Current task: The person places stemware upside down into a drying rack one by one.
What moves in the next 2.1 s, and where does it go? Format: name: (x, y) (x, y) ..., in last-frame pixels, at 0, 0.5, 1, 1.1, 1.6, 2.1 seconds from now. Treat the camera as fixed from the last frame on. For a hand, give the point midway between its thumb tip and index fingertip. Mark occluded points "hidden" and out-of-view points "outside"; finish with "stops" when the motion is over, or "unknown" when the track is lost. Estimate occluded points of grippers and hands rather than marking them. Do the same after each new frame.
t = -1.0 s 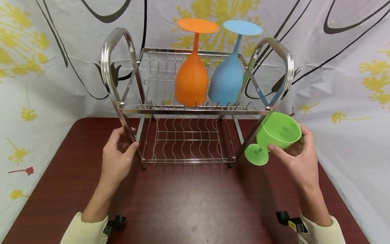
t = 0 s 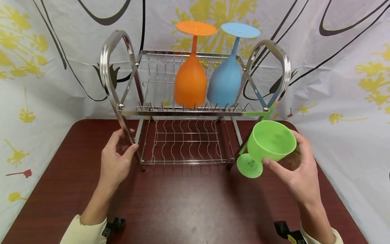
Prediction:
green plastic goblet: (268, 144) (254, 144) (241, 144) (239, 144) (236, 144) (231, 144)
left hand: (139, 137) (138, 137) (133, 139) (132, 139) (130, 141) (133, 147)
right hand: (278, 146) (264, 144) (251, 146) (249, 147) (246, 145) (241, 146)

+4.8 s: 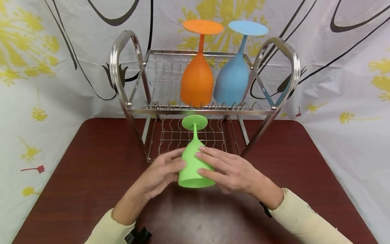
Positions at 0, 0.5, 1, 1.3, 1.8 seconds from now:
green plastic goblet: (196, 159) (196, 163) (195, 169) (192, 163) (188, 157)
left hand: (192, 156) (195, 162) (194, 168) (193, 167) (189, 160)
right hand: (208, 171) (212, 170) (216, 163) (225, 149) (238, 137)

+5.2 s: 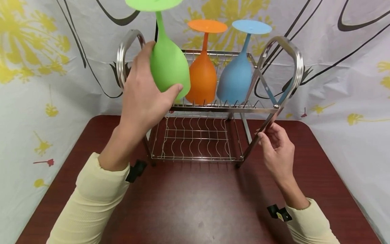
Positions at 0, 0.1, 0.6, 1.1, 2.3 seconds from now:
green plastic goblet: (168, 61) (167, 60) (168, 64) (170, 69) (170, 70)
left hand: (171, 64) (170, 63) (170, 67) (168, 72) (171, 69)

